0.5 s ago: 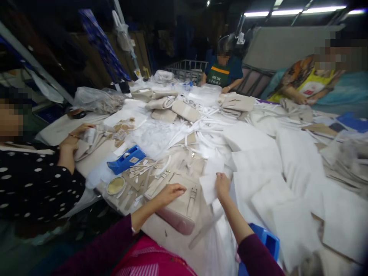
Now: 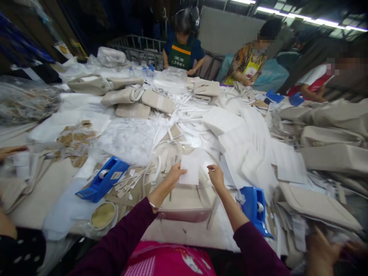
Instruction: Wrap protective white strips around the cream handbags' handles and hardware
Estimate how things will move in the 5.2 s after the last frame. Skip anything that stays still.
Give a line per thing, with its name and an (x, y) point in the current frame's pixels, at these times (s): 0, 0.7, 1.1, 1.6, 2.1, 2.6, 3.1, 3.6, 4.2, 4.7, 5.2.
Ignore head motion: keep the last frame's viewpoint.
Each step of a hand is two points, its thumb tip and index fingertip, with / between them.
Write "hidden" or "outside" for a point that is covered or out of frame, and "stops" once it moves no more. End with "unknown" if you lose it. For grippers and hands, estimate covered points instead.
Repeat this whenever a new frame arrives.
small white foam wrapping sheet: (189, 170) (199, 176) (204, 180) (207, 182) (207, 183) (210, 182) (207, 179) (206, 182) (208, 179) (211, 178) (217, 179)
right hand: (208, 169)/(206, 168) (211, 174)/(207, 177) (212, 173)/(211, 175) (214, 174)/(213, 170) (216, 184)/(214, 179) (218, 183)/(217, 178) (215, 180)/(214, 178) (210, 178)/(210, 177) (214, 177)/(210, 176) (213, 176)/(210, 176) (218, 177)/(214, 179)

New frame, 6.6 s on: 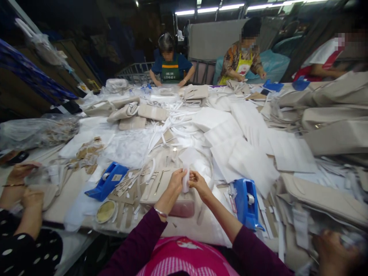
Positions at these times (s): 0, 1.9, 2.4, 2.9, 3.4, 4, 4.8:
small white foam wrapping sheet: (186, 179) (191, 174) (191, 172) (193, 172) (193, 170) (191, 170) (185, 179)
right hand: (188, 183)/(188, 174) (241, 233)/(246, 244) (196, 173)/(195, 175) (198, 173)/(197, 175) (197, 174)/(197, 165) (195, 172)/(196, 166) (188, 170)/(189, 164)

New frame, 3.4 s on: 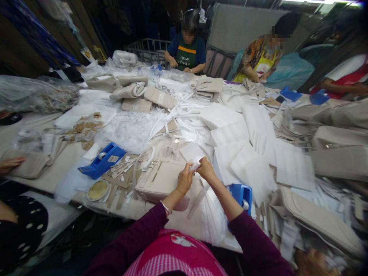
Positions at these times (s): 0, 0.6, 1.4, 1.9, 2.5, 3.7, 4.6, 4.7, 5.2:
small white foam wrapping sheet: (194, 166) (191, 166) (184, 174) (183, 174) (184, 170) (192, 172) (189, 176) stops
left hand: (194, 170)/(194, 166) (191, 168)/(191, 164) (187, 170)/(189, 171) (186, 168)/(187, 170) (189, 177)/(188, 178) (194, 181)/(189, 180) (188, 184)/(186, 181) (189, 182)/(186, 179) (190, 181)/(187, 178)
right hand: (197, 171)/(199, 162) (196, 168)/(198, 163) (189, 165)/(191, 159) (185, 178)/(185, 180) (186, 177)/(185, 181) (253, 240)/(252, 240) unknown

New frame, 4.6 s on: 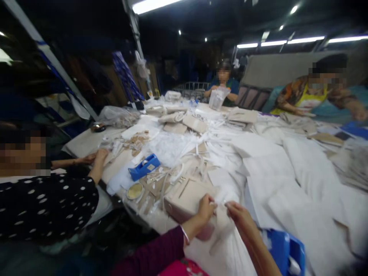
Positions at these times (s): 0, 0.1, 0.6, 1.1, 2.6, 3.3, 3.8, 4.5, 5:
cream handbag: (190, 203) (190, 203) (190, 203) (190, 203) (190, 203) (190, 203) (186, 198) (171, 185) (171, 185)
small white foam wrapping sheet: (217, 201) (216, 202) (216, 200) (221, 198) (212, 193) (194, 185) stops
small white foam wrapping sheet: hidden hidden hidden hidden hidden (221, 186) (221, 177) (179, 179) (175, 178)
left hand: (216, 209)/(214, 205) (217, 207)/(214, 203) (218, 206)/(216, 201) (217, 205)/(216, 202) (214, 204)/(214, 196) (184, 177)/(185, 177) (184, 176)/(181, 175) (180, 167)/(180, 166) (174, 171)/(177, 175)

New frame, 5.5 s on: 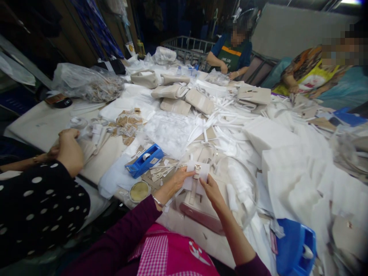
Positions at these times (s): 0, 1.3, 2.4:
left hand: (198, 172)/(199, 171) (197, 178)/(196, 174) (200, 186)/(206, 177)
right hand: (200, 178)/(200, 174) (197, 170)/(199, 170) (206, 174)/(199, 175)

